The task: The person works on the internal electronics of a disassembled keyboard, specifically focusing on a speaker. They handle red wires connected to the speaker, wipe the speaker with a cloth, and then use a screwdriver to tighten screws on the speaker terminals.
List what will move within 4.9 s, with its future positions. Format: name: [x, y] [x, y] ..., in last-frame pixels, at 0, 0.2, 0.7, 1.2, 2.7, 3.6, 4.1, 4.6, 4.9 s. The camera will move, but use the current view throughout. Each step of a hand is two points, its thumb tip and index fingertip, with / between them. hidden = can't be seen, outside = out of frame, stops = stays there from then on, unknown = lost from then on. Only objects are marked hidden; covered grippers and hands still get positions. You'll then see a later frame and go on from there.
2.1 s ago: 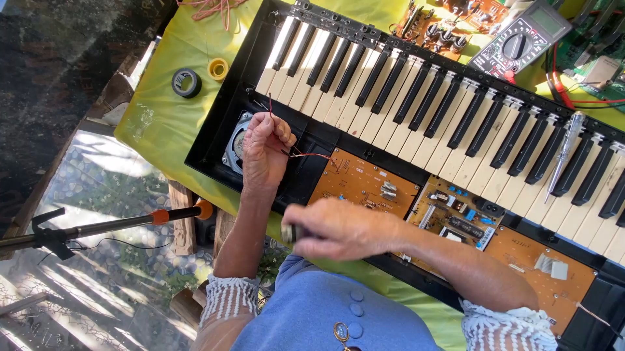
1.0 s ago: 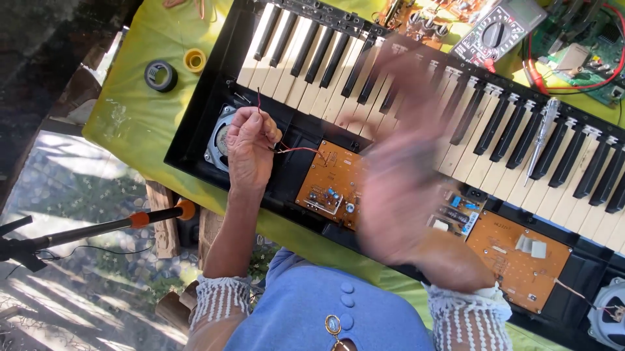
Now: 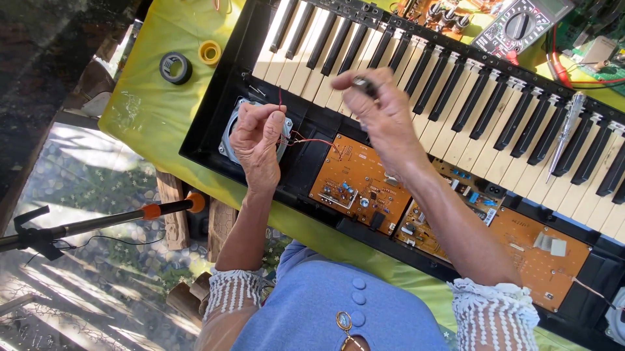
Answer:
small clear lighter: [364, 87] [319, 118] [293, 113] [281, 105] [189, 88] [191, 97] stops
red speaker wires: [292, 139] [286, 139] [284, 137] [302, 135] [293, 141] [306, 133] [331, 138] [334, 137] [338, 137]
left hand: [281, 115]/[280, 108] [277, 109]/[277, 106] [266, 114]/[276, 87] [290, 129]/[282, 98] [186, 97]/[181, 93] [311, 118]/[312, 121] [343, 123]/[336, 129] [347, 123]/[347, 128] [346, 124]/[349, 131]
right hand: [346, 93]/[339, 85] [303, 132]/[299, 120] [274, 127]/[277, 103] [294, 97]/[301, 67] [287, 126]/[295, 115] [301, 133]/[305, 128] [342, 124]/[347, 121] [356, 116]/[353, 121] [350, 127]/[350, 117]

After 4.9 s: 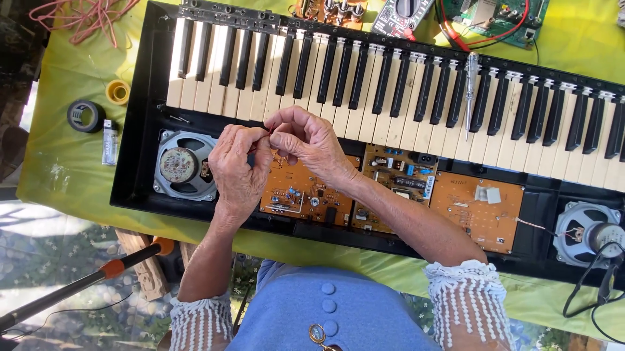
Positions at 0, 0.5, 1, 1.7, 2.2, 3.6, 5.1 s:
red speaker wires: [260, 148] [251, 151] [250, 153] [251, 154] [243, 140] [246, 148] [253, 156]
left hand: [263, 133]/[268, 140] [261, 133]/[264, 138] [263, 136]/[259, 139] [248, 135]/[251, 136] [236, 146]/[240, 135] [238, 144]/[242, 136] [243, 146]/[247, 144]
right hand: [268, 135]/[268, 125] [266, 128]/[266, 124] [259, 132]/[257, 126] [253, 126]/[252, 119] [248, 132]/[252, 127] [239, 140]/[248, 133] [242, 138]/[246, 132]

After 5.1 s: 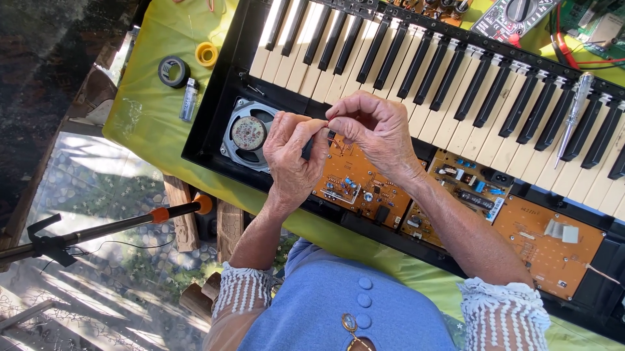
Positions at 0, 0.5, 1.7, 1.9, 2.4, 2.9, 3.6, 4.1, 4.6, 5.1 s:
left hand: [324, 127]/[327, 126] [327, 132]/[329, 135] [335, 129]/[327, 128] [335, 130]/[328, 127] [321, 136]/[313, 141] [321, 131]/[315, 134] [319, 133]/[316, 138] [328, 136]/[326, 138] [312, 129]/[310, 130] [311, 130]/[313, 130]
right hand: [325, 119]/[329, 114] [323, 127]/[330, 123] [327, 127]/[328, 118] [326, 119]/[328, 113] [316, 119]/[318, 118] [317, 127]/[320, 124] [318, 133]/[321, 125] [325, 136]/[327, 127] [450, 168]/[441, 160] outside

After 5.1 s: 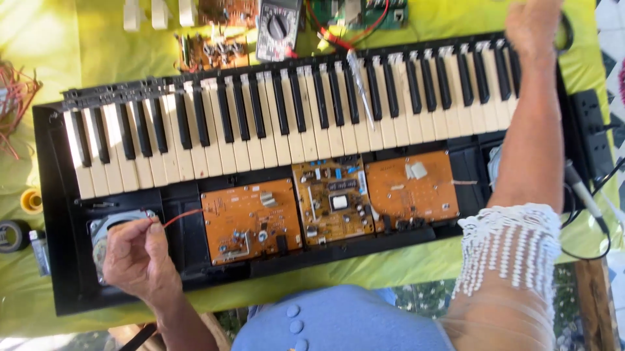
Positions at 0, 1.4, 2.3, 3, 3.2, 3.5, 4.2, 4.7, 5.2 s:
red speaker wires: [169, 222] [156, 227] hidden [157, 227] [156, 222] hidden hidden hidden hidden
gray cloth: hidden [219, 96] [225, 228] [204, 233] [197, 238] [198, 238] [209, 245] stops
left hand: [151, 222]/[151, 223] [141, 237]/[140, 235] [155, 228]/[153, 230] [150, 226]/[156, 226] [152, 225]/[157, 226] [157, 223]/[160, 225] [150, 226]/[162, 223] [151, 222]/[165, 221] [133, 223]/[148, 214]
right hand: [513, 15]/[512, 3] [252, 93]/[235, 85] [173, 239]/[144, 196] [157, 207]/[157, 200] [156, 218]/[154, 212] [166, 216]/[151, 209] [176, 207]/[166, 209] [172, 200]/[166, 204] [152, 195]/[142, 197]

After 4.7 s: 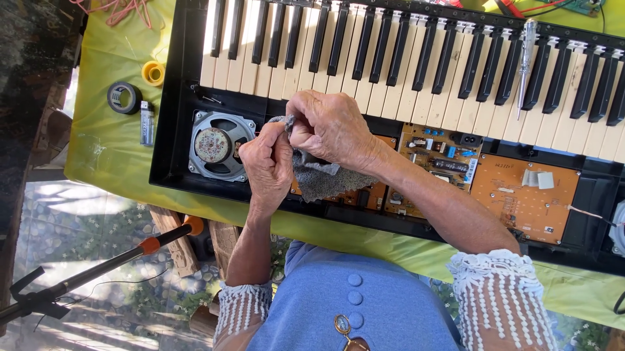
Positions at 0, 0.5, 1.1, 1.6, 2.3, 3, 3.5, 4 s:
red speaker wires: hidden hidden [266, 117] [286, 123] hidden hidden [263, 141] [263, 141]
gray cloth: [322, 175] [319, 172] [319, 95] [305, 125] [295, 146] [295, 145] [297, 132] [307, 121]
left hand: [281, 132]/[292, 136] [266, 126]/[279, 123] [260, 131]/[272, 129] [278, 128]/[289, 127] [269, 125]/[269, 134] [273, 137]/[276, 119] [266, 179]/[275, 138] [267, 176]/[237, 114]
right hand: [301, 119]/[297, 120] [284, 107]/[277, 105] [358, 20]/[350, 22] [295, 108]/[287, 102] [273, 124]/[278, 120] [274, 128]/[273, 119] [309, 128]/[317, 94] [348, 103]/[349, 100]

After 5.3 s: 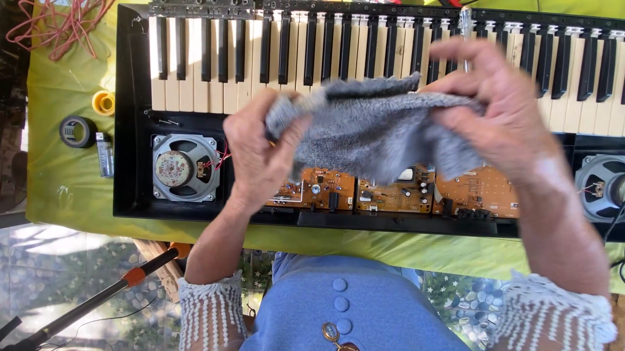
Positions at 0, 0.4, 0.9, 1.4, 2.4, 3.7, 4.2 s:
gray cloth: [376, 130] [433, 121] [471, 121] [405, 118] [416, 79] [418, 87] [418, 88]
left hand: [308, 114]/[298, 103] [396, 145]/[386, 60] [396, 127]/[384, 135] [373, 142]/[389, 112] [416, 89]/[397, 86] [391, 75]/[379, 56] [395, 77]/[385, 72]
right hand: [430, 110]/[428, 59] [462, 118]/[430, 53] [504, 89]/[503, 48] [464, 70]/[477, 30] [444, 78]/[442, 65] [450, 75]/[473, 8] [439, 86]/[458, 49]

